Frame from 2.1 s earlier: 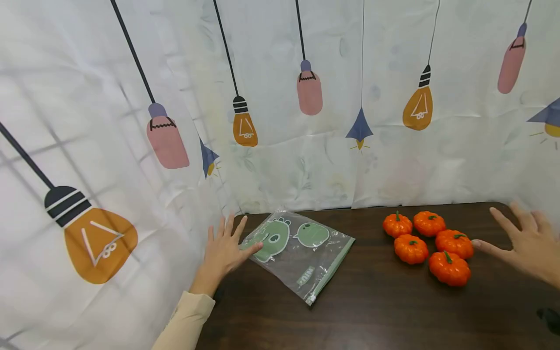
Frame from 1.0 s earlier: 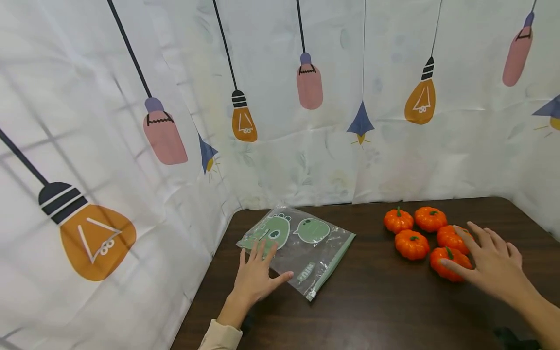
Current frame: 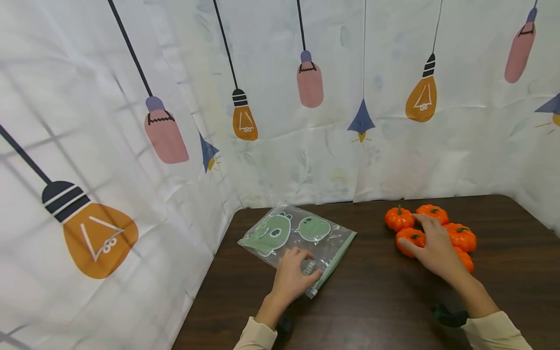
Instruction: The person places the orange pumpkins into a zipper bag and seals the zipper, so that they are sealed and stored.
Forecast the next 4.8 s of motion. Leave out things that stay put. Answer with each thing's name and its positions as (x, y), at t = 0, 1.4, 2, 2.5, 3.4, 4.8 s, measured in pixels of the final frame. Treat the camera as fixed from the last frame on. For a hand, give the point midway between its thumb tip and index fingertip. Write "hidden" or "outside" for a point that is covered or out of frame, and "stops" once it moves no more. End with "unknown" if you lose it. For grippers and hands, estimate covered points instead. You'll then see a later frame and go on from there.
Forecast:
clear zipper bag with green cartoon prints: (298, 247) (296, 242) (297, 242) (298, 239) (299, 235) (299, 234)
small orange pumpkin: (409, 241) (397, 241) (392, 243) (391, 243) hidden hidden
left hand: (310, 269) (305, 287) (306, 285) (310, 278) (307, 266) (311, 262)
right hand: (401, 229) (392, 240) (384, 244) (383, 245) unknown

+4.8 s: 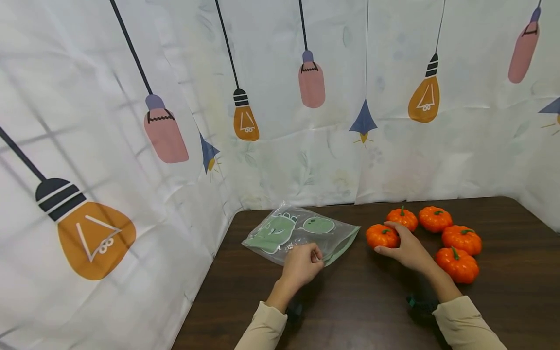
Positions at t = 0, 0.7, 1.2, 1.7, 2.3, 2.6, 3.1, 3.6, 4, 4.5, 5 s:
small orange pumpkin: hidden (365, 244) (359, 247) (356, 250) (354, 249) (354, 249) (353, 249) (347, 249) (346, 248) (341, 247) (337, 245)
left hand: (313, 264) (314, 263) (317, 262) (318, 259) (321, 266) (324, 266) (326, 268) (325, 270) (328, 272) (327, 271) (325, 268)

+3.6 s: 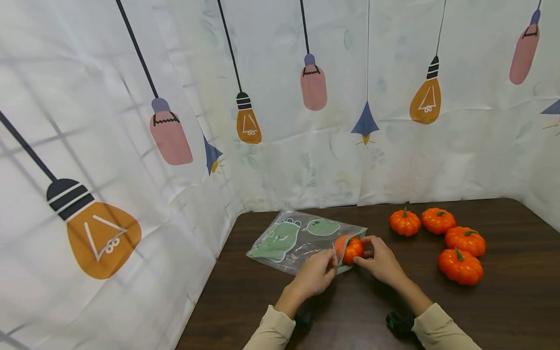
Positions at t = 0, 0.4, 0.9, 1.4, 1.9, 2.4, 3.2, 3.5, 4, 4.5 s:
right hand: (351, 253) (353, 255) (349, 253) (357, 248) (372, 238) (386, 229) (427, 220) (442, 229) (461, 250) (463, 261)

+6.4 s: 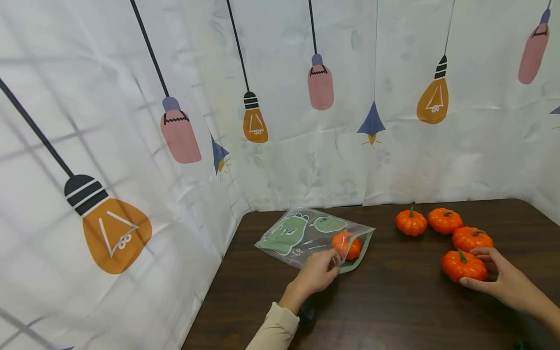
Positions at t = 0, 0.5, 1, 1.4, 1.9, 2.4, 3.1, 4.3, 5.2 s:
small orange pumpkin: (464, 266) (457, 256) (443, 242) (429, 231) (410, 226) (395, 222) (385, 232) (374, 249) (367, 256)
right hand: (465, 265) (457, 256) (443, 242) (429, 231) (410, 225) (393, 222) (382, 231) (370, 249) (363, 254)

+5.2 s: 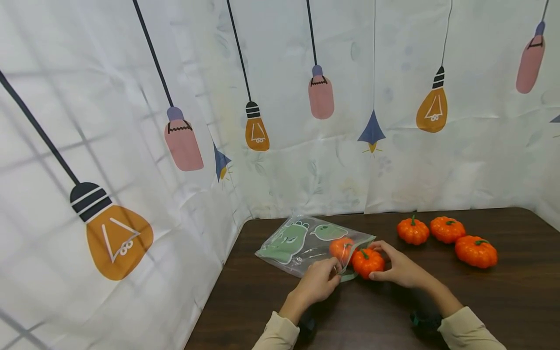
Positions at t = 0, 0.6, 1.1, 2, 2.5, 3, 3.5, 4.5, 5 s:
small orange pumpkin: (367, 263) (364, 264) (364, 262) (359, 257) (355, 255) (346, 251) stops
right hand: (363, 262) (358, 263) (357, 262) (358, 259) (358, 261) (350, 262) (353, 259) (392, 235) (412, 227)

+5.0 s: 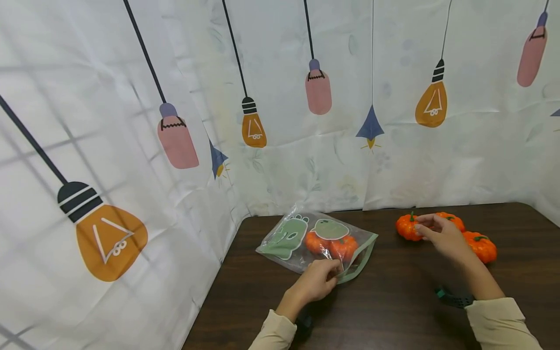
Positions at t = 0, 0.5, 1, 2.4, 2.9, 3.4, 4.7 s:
right hand: (411, 224) (438, 219) (459, 223) (479, 240) stops

